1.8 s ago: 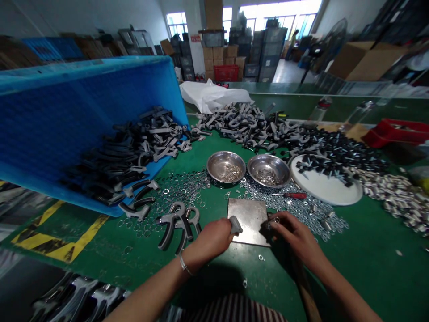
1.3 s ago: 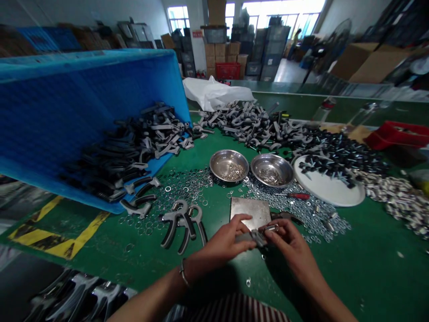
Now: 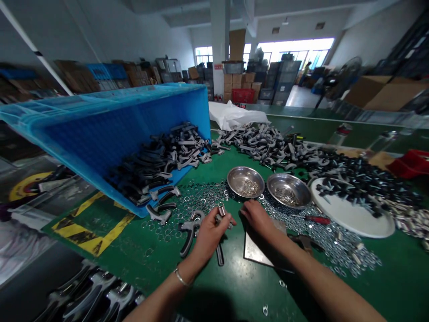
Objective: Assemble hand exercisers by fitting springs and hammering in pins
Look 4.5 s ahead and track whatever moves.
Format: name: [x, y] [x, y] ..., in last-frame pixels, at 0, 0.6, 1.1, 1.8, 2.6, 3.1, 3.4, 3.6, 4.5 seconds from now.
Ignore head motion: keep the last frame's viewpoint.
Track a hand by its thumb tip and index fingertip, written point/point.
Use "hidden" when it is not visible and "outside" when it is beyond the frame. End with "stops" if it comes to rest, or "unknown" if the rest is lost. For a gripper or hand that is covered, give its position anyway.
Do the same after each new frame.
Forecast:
gray and black slotted handle: [219, 222] [265, 245] [266, 242] [278, 241] [276, 251] [269, 251] [265, 257] [263, 252] [273, 240]
steel coil spring: [222, 212] [261, 225] [265, 221] [268, 214] [271, 233] [270, 238] [265, 236] [260, 233] [275, 227]
black knob screw: hidden hidden hidden [297, 222] [286, 258] [281, 255] [275, 263] [272, 256] [281, 244]
left hand: [232, 214]/[232, 219] [267, 227]/[267, 227] [269, 223]/[268, 230] [273, 216]/[274, 222] [278, 239]/[276, 240] [276, 245]/[274, 247] [272, 244]/[270, 249] [267, 240]/[266, 245] [278, 232]/[278, 233]
right hand: [243, 211]/[243, 214] [275, 238]/[271, 240] [298, 237]/[289, 226] [305, 222]/[306, 212] [288, 262]/[286, 257] [279, 256]/[276, 276] [283, 258]/[270, 289] [274, 265]/[273, 266] [280, 247]/[278, 253]

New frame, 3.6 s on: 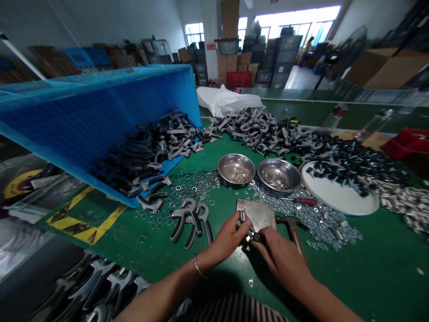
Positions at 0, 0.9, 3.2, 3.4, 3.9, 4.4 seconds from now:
wooden-handled claw hammer: [296, 241] [296, 241] hidden hidden hidden [310, 232]
gray and black slotted handle: [247, 233] [257, 221] [261, 213] stops
steel coil spring: [242, 216] [257, 209] [291, 216] stops
black knob screw: [256, 236] [265, 224] hidden hidden hidden hidden
left hand: [250, 222]/[250, 226] [262, 214]/[262, 215] unknown
right hand: [257, 243]/[257, 245] [262, 227]/[263, 232] unknown

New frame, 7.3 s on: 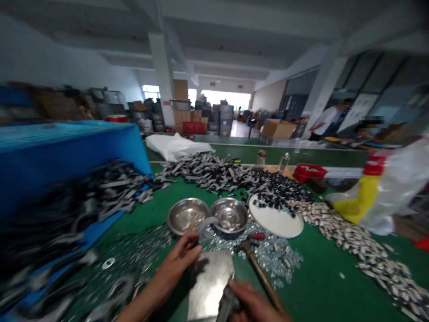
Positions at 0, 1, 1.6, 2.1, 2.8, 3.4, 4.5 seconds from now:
wooden-handled claw hammer: [264, 280] [264, 280] [264, 280] [264, 280] [264, 280] [264, 280] [270, 303]
gray and black slotted handle: [227, 304] outside outside outside [208, 297] stops
gray and black hooked handle: [203, 229] [207, 301] [207, 304] [212, 285] [204, 274] [204, 274] [211, 269]
steel coil spring: hidden [225, 294] [226, 299] [225, 281] [223, 269] [223, 269] [222, 273]
left hand: [200, 250]/[200, 240] [214, 296]/[218, 306] [212, 309]/[214, 298] [229, 321]/[218, 281] [229, 219]/[228, 215] [207, 240]/[207, 239] [213, 271]/[215, 273]
right hand: [231, 284]/[223, 288] [223, 302]/[225, 307] [220, 309]/[217, 313] [222, 286]/[220, 286] [228, 220]/[228, 218] [230, 258]/[231, 264] [242, 263]/[248, 259]

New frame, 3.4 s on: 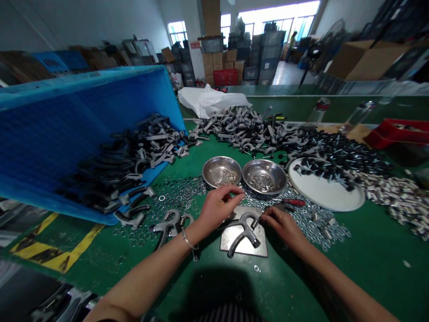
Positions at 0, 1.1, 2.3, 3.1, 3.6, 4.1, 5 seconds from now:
wooden-handled claw hammer: [305, 264] [306, 264] [324, 272] [319, 233] stops
red-handled screwdriver: [294, 203] [294, 203] [294, 203] [285, 185] [310, 194] [262, 209] [261, 195]
gray and black slotted handle: [239, 240] [240, 241] [237, 240] [236, 235] [231, 238] [235, 229] [235, 233]
gray and black hooked handle: [236, 223] [243, 220] [245, 235] [251, 238] stops
steel coil spring: [255, 223] [253, 225] hidden [243, 218] stops
left hand: [243, 196]/[243, 195] [245, 222]/[246, 224] [244, 227]/[237, 203] [236, 228]/[238, 222] [232, 232]/[234, 221] [240, 239]/[237, 221] [242, 240]/[235, 222]
right hand: [263, 216]/[264, 221] [275, 223]/[282, 221] [297, 225]/[296, 231] [278, 187]/[279, 179] [296, 191]/[292, 196] [253, 211]/[255, 214] [255, 196]/[254, 204]

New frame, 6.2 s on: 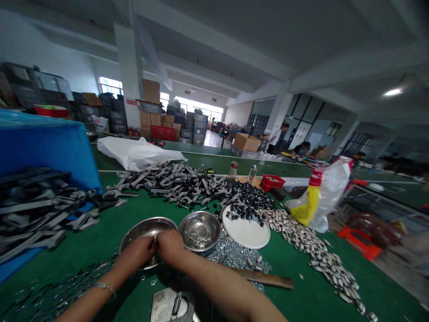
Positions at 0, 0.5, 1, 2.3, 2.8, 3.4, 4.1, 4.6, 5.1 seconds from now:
wooden-handled claw hammer: [251, 276] [251, 276] [251, 276] [251, 276] [251, 276] [252, 266] [223, 321] [229, 320] [221, 309]
gray and black hooked handle: [190, 309] [190, 309] outside outside outside outside outside outside outside
left hand: [154, 247]/[156, 248] [147, 305]/[145, 305] [183, 319]/[176, 320] outside/[174, 311] [148, 254]/[150, 256] [148, 242]/[150, 244] [174, 294]/[173, 300] [178, 291]/[177, 298] [178, 300]/[173, 289]
right hand: [154, 245]/[159, 241] [206, 295]/[209, 297] outside outside outside [252, 275]/[255, 268] [225, 311]/outside outside [224, 313]/outside

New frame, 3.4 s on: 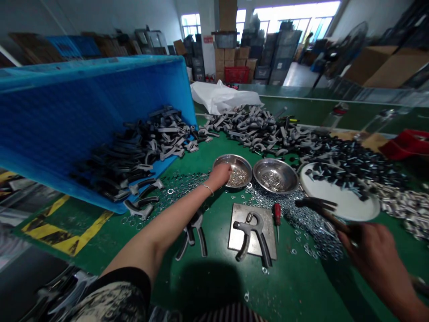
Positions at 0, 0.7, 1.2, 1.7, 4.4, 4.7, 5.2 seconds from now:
wooden-handled claw hammer: [345, 229] [299, 248] [298, 251] [297, 240] [305, 256] stops
gray and black slotted handle: [245, 240] [245, 239] [243, 241] [244, 242] [152, 222] stops
gray and black hooked handle: [261, 239] [261, 239] [260, 242] [262, 243] [169, 225] stops
gray and black slotted handle: hidden hidden hidden hidden [236, 205] [235, 203] [261, 236]
steel coil spring: hidden hidden hidden hidden hidden [426, 237] [288, 248]
left hand: [230, 171]/[230, 173] [249, 211]/[248, 214] [250, 211]/[249, 214] [251, 215]/[248, 207] [233, 202]/[237, 203] [230, 203]/[235, 200] [285, 246]/[277, 238]
right hand: [336, 236]/[340, 233] [298, 243]/[289, 259] [298, 252]/[290, 264] [299, 244]/[296, 254] [389, 213]/[395, 220] [400, 228]/[404, 226] [299, 249]/[288, 238]

